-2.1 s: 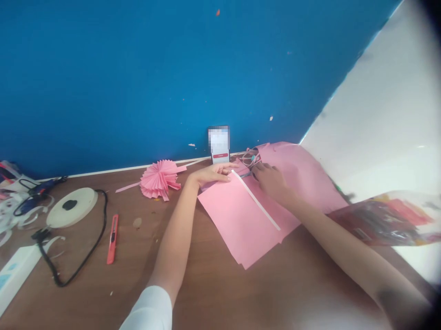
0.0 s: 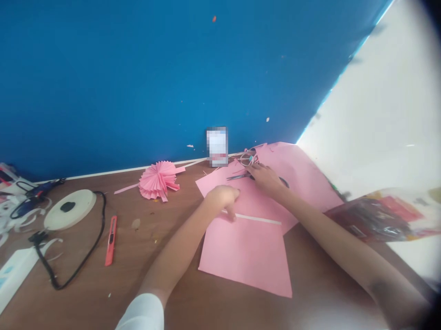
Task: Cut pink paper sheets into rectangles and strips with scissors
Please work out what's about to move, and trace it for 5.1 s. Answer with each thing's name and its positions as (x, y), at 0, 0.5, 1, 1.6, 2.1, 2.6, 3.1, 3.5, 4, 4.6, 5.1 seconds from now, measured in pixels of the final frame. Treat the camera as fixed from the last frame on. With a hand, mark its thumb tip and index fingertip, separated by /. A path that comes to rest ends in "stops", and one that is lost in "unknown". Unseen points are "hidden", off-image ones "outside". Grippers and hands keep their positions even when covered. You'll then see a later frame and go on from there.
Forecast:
pink paper sheet with taped edge: (245, 250) (247, 237) (244, 217) (238, 201) (232, 193) (227, 192) (225, 193) (225, 193) (225, 194) stops
black-handled scissors: (247, 175) (246, 174) (243, 170) (238, 164) (242, 166) (240, 174) (236, 174) (235, 175) (235, 176) (236, 177) (242, 167)
white tape backing strip: (255, 218) (252, 208) (247, 189) hidden hidden hidden hidden hidden hidden hidden hidden
left hand: (233, 223)/(235, 204) (229, 217)/(236, 205) (231, 193)/(236, 191) (228, 172)/(225, 177) (230, 169)/(225, 171) (223, 167)/(221, 170) stops

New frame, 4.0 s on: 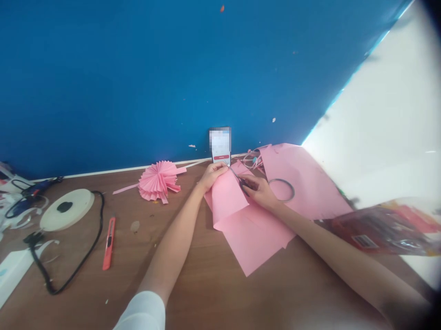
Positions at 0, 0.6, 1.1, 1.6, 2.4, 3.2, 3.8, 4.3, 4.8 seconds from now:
pink paper sheet with taped edge: (227, 197) (227, 197) (224, 198) (225, 208) (232, 212) (204, 204) stops
black-handled scissors: (238, 179) (239, 180) (246, 169) (248, 174) stops
white tape backing strip: hidden hidden hidden (238, 188) (253, 200) (218, 216) stops
left hand: (228, 168)/(226, 172) (227, 168)/(226, 173) (226, 169)/(226, 171) (221, 174)/(216, 177) (229, 170)/(234, 174) (239, 188)/(239, 188) (232, 183)/(239, 181) (233, 185)/(238, 186) (238, 185)/(234, 183)
right hand: (243, 186)/(236, 179) (243, 187)/(236, 179) (248, 179)/(247, 169) (255, 183)/(250, 176) (240, 187)/(239, 189) (245, 193)/(238, 192) (247, 199)/(233, 195) (245, 194)/(240, 193) (247, 194)/(235, 185)

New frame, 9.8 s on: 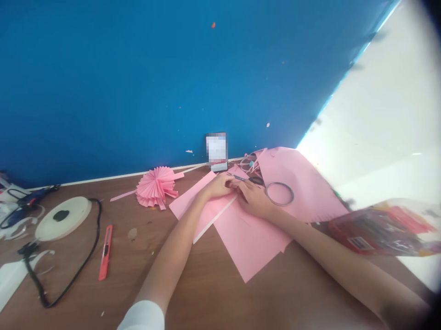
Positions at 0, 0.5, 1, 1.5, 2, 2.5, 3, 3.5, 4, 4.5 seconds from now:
white tape backing strip: (215, 219) (215, 219) (215, 219) (215, 219) (218, 221) (218, 226) (217, 223) (214, 228) (226, 198) (264, 173)
left hand: (234, 189)/(228, 188) (236, 191)/(229, 189) (237, 191)/(229, 188) (238, 191)/(230, 189) (237, 189)/(229, 187) (237, 189)/(229, 186) (237, 188)/(229, 187) (237, 188)/(229, 187) (237, 189)/(231, 187) (233, 201)/(238, 191)
right hand: (244, 196)/(233, 187) (244, 199)/(236, 194) (245, 198)/(234, 188) (245, 195)/(235, 188) (245, 202)/(236, 195) (251, 257)/(248, 268) (229, 216)/(229, 205) (235, 241)/(235, 244) (240, 205)/(241, 207) (260, 171)/(267, 174)

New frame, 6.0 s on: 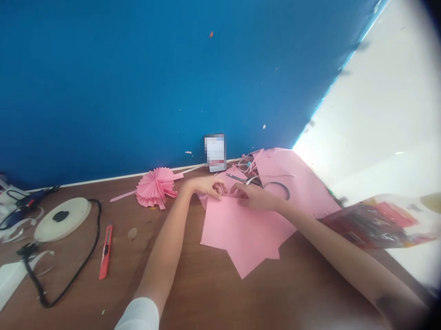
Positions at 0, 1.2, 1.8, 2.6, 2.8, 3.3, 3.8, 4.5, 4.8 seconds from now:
pink paper sheet with taped edge: (240, 225) (239, 212) (243, 219) (237, 225) (238, 228) (238, 233) (234, 230) stops
left hand: (219, 202)/(226, 194) (220, 190)/(222, 183) (223, 199)/(222, 193) (220, 202)/(222, 197) (220, 203)/(220, 201) (221, 203)/(220, 202) (212, 178)/(211, 180) (212, 179)/(213, 181) (214, 183)/(217, 180)
right hand: (242, 202)/(232, 194) (259, 183)/(249, 177) (257, 181)/(251, 177) (237, 179)/(235, 181) (233, 190)/(230, 188) (234, 193)/(233, 191) (237, 186)/(232, 184) (232, 174)/(235, 176) (239, 163)/(241, 164)

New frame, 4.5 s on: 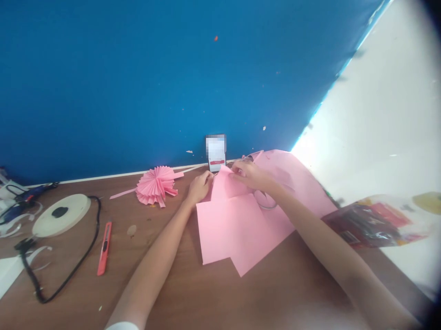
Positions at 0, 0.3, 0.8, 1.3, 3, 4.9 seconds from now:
black-handled scissors: (248, 175) (248, 175) (248, 175) (248, 175) (250, 177) (256, 146)
plain pink paper rectangle: (228, 185) (226, 178) (229, 168) (223, 176) (216, 245) (203, 216)
left hand: (213, 178)/(214, 180) (215, 182)/(217, 179) (217, 189)/(218, 169) (208, 180)/(212, 169) (215, 206)/(219, 206) (210, 183)/(214, 182)
right hand: (233, 173)/(236, 175) (240, 162)/(242, 163) (257, 153)/(260, 146) (240, 170)/(241, 163) (255, 182)/(256, 181) (258, 154)/(259, 143)

